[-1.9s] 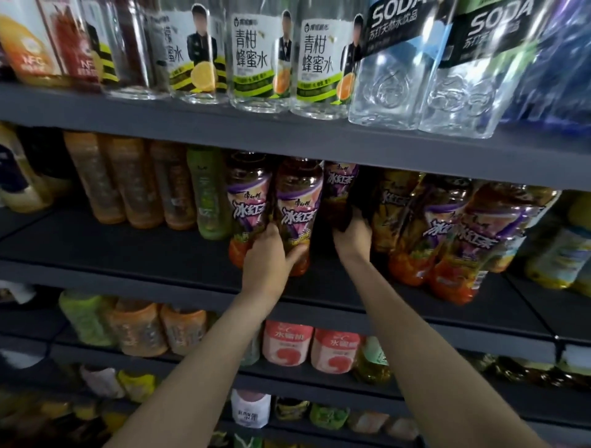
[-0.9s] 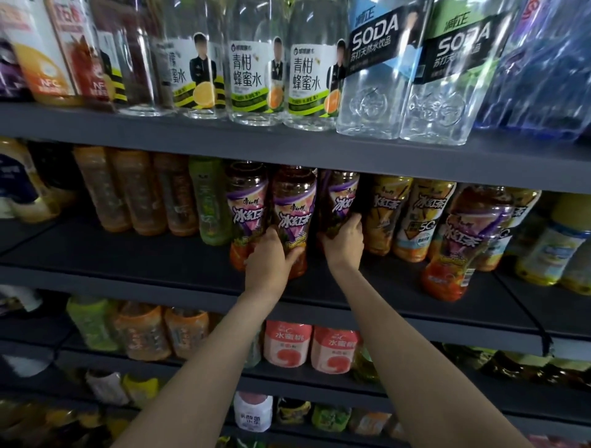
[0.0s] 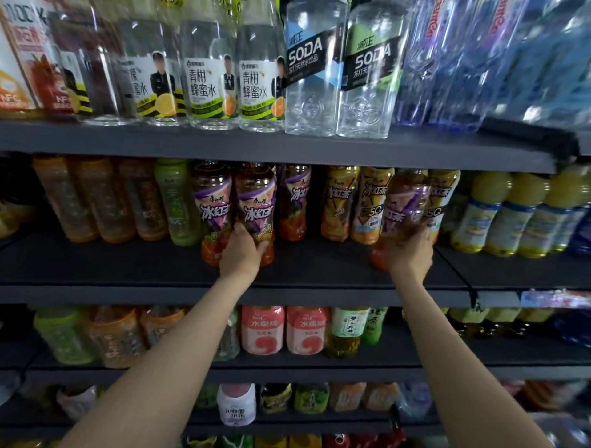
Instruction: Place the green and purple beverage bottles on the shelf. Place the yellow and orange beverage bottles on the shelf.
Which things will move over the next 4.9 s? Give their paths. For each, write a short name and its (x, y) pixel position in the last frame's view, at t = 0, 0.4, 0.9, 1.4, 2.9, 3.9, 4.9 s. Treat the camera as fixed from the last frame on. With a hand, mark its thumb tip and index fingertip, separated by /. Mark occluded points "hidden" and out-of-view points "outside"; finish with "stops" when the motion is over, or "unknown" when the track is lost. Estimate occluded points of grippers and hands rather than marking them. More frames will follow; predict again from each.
purple-label iced tea bottle: (402, 218) (308, 217) (298, 213) (298, 211) (305, 211) (305, 211) hidden
yellow-capped iced tea bottle: (339, 203) (339, 203) (339, 203) (344, 201) (361, 253) (355, 262) (312, 223)
left hand: (266, 238)/(245, 228) (264, 240)/(243, 226) (264, 240)/(244, 226) (292, 252)/(295, 222) (353, 271)/(328, 258) (307, 306)/(286, 258) (315, 248)/(293, 223)
right hand: (385, 239)/(416, 228) (307, 238)/(322, 221) (295, 234)/(313, 218) (332, 224)/(347, 211) (351, 246)/(347, 251) (334, 254)/(334, 249) (336, 223)/(343, 213)

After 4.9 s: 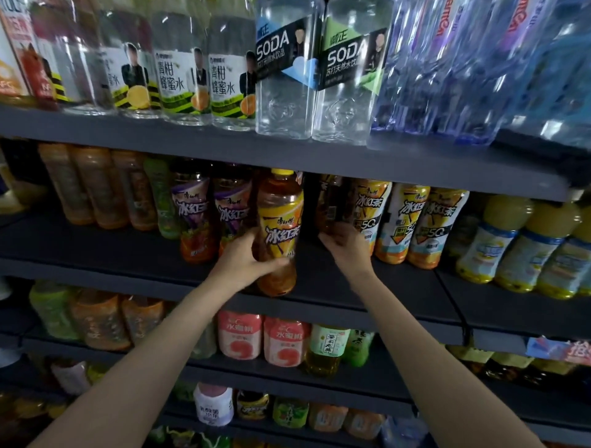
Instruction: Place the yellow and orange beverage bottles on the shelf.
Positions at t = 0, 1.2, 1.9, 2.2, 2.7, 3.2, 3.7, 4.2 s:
yellow-capped iced tea bottle: (279, 232) (273, 230) (275, 235) (269, 240) stops
yellow-capped iced tea bottle: (330, 201) (344, 237) (357, 279) (350, 280) (346, 274) (345, 269) (355, 254) (348, 270)
left hand: (288, 258)/(273, 229) (283, 260)/(271, 230) (284, 256)/(268, 233) (264, 251)/(247, 233) (308, 300)/(311, 279) (322, 314)/(305, 262) (352, 313)/(317, 266) (334, 317)/(312, 267)
right hand: (321, 233)/(332, 223) (324, 239)/(344, 232) (335, 295)/(339, 264) (331, 293)/(339, 261) (329, 266)/(329, 251) (320, 266)/(348, 250) (317, 268)/(400, 206) (326, 272)/(400, 208)

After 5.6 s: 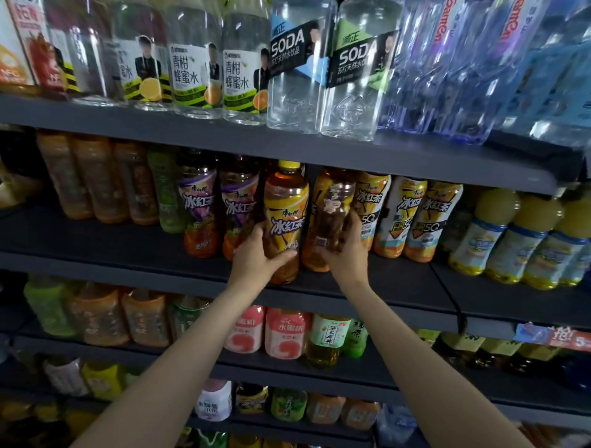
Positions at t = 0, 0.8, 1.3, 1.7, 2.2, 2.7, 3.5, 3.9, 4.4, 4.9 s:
yellow-capped iced tea bottle: (285, 220) (287, 222) (320, 220) (322, 217) (322, 216) (321, 215) (324, 215) (326, 215) (331, 211) (331, 211)
yellow-capped iced tea bottle: (330, 219) (322, 206) hidden hidden hidden hidden hidden hidden hidden hidden
white-capped yellow and white tea bottle: (368, 209) (368, 209) (368, 209) (368, 209) (368, 209) (368, 209) (376, 210) (391, 208) (452, 239) (569, 329)
left hand: (295, 248)/(269, 221) (288, 266)/(271, 231) (281, 251)/(275, 210) (285, 260)/(293, 224) (274, 257)/(294, 227) (286, 255)/(261, 227) (318, 251)/(300, 225) (322, 259)/(298, 234) (352, 286)/(340, 260) (386, 315)/(368, 285)
right hand: (314, 246)/(347, 211) (317, 228)/(336, 207) (314, 244)/(344, 207) (318, 238)/(347, 203) (317, 252)/(331, 243) (313, 256)/(330, 246) (361, 226)/(377, 221) (349, 222)/(374, 212) (357, 259)/(383, 233) (379, 251)/(396, 230)

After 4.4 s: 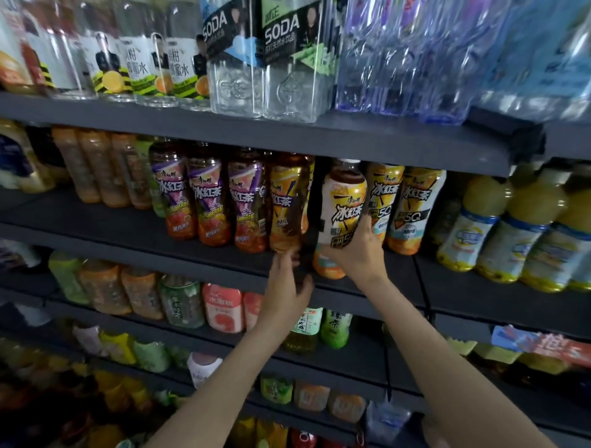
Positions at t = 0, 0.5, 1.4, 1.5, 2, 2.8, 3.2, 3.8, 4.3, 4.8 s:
white-capped yellow and white tea bottle: (340, 220) (328, 248) (332, 256) (334, 251) (341, 249) (285, 218) (287, 212) (287, 213) (302, 215) (283, 225)
white-capped yellow and white tea bottle: hidden (328, 185) (328, 185) (328, 185) (328, 185) (328, 185) (339, 183) (339, 202) (365, 226) (371, 264)
left hand: (310, 273)/(301, 246) (320, 302)/(310, 271) (290, 293)/(285, 250) (296, 299)/(282, 237) (295, 297)/(288, 241) (304, 247)/(289, 219) (312, 246)/(287, 208) (302, 246)/(283, 216) (319, 240)/(295, 217) (329, 272)/(337, 272)
right hand: (320, 247)/(352, 222) (312, 235)/(346, 216) (350, 220)/(351, 223) (346, 220)/(343, 225) (334, 257)/(347, 227) (298, 243)/(304, 216) (328, 197)/(351, 194) (335, 230)/(353, 220) (344, 238)/(379, 231) (361, 258)/(359, 245)

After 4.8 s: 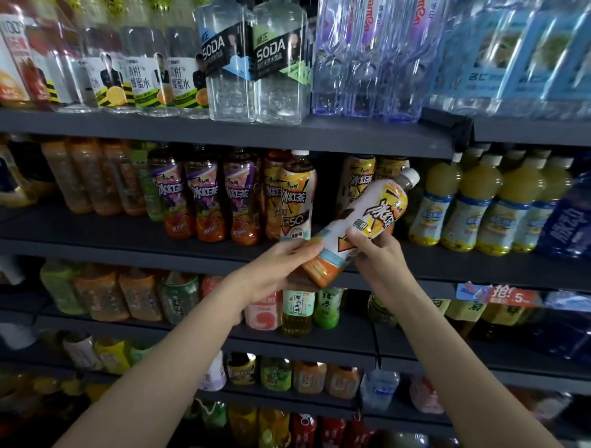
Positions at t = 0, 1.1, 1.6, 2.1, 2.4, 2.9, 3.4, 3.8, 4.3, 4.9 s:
white-capped yellow and white tea bottle: (296, 200) (296, 200) (296, 200) (298, 199) (301, 198) (299, 199) (321, 198) (321, 196) (319, 195) (330, 174)
white-capped yellow and white tea bottle: (358, 228) (345, 225) (355, 221) (337, 206) (330, 195) (326, 189) (329, 188) (331, 188) (333, 187) hidden
white-capped yellow and white tea bottle: (356, 183) (356, 183) (356, 183) (356, 183) (356, 183) (356, 183) (356, 183) (364, 177) (369, 183) (378, 211)
left hand: (323, 245)/(329, 247) (300, 277)/(297, 220) (290, 249)/(280, 223) (307, 228)/(286, 210) (309, 231)/(282, 210) (306, 236)/(282, 216) (324, 226)/(305, 213) (314, 220)/(303, 202) (315, 233)/(304, 208) (332, 248)/(328, 236)
right hand: (348, 230)/(345, 223) (336, 224)/(338, 218) (336, 245)/(360, 216) (326, 229)/(345, 214) (320, 223)/(341, 212) (323, 222)/(337, 208) (351, 218)/(368, 207) (344, 204)/(367, 194) (342, 224)/(368, 210) (359, 209)/(358, 211)

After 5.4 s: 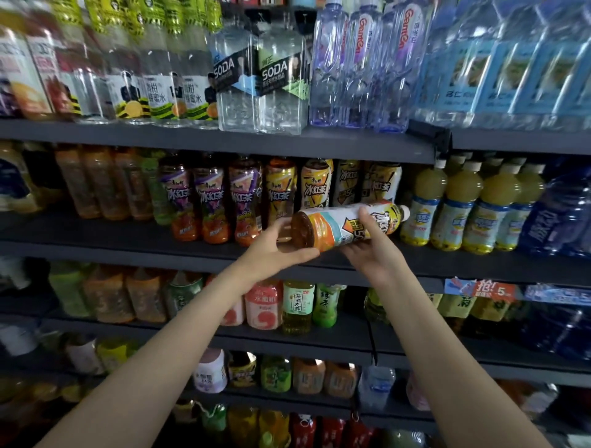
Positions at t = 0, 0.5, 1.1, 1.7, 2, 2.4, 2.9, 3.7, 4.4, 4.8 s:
white-capped yellow and white tea bottle: (348, 225) (347, 227) (319, 208) (311, 203) (309, 202) (309, 205) (309, 204) (307, 192) stops
white-capped yellow and white tea bottle: (346, 183) (346, 183) (346, 183) (347, 189) (345, 191) (356, 206) (359, 215) (322, 233) (342, 216) (332, 223)
left hand: (322, 255)/(306, 219) (314, 274)/(306, 231) (321, 248)/(312, 221) (316, 236)/(309, 210) (313, 235)/(307, 211) (314, 236)/(305, 214) (314, 244)/(304, 218) (303, 265)/(306, 253) (301, 238)/(302, 241) (301, 244)/(287, 220)
right hand: (356, 211)/(348, 218) (331, 233)/(342, 228) (307, 227)/(334, 214) (336, 203)/(353, 198) (344, 209)/(353, 201) (343, 230)/(366, 222) (341, 225)/(367, 214) (339, 210)/(334, 210) (349, 199)/(351, 194) (334, 213)/(336, 216)

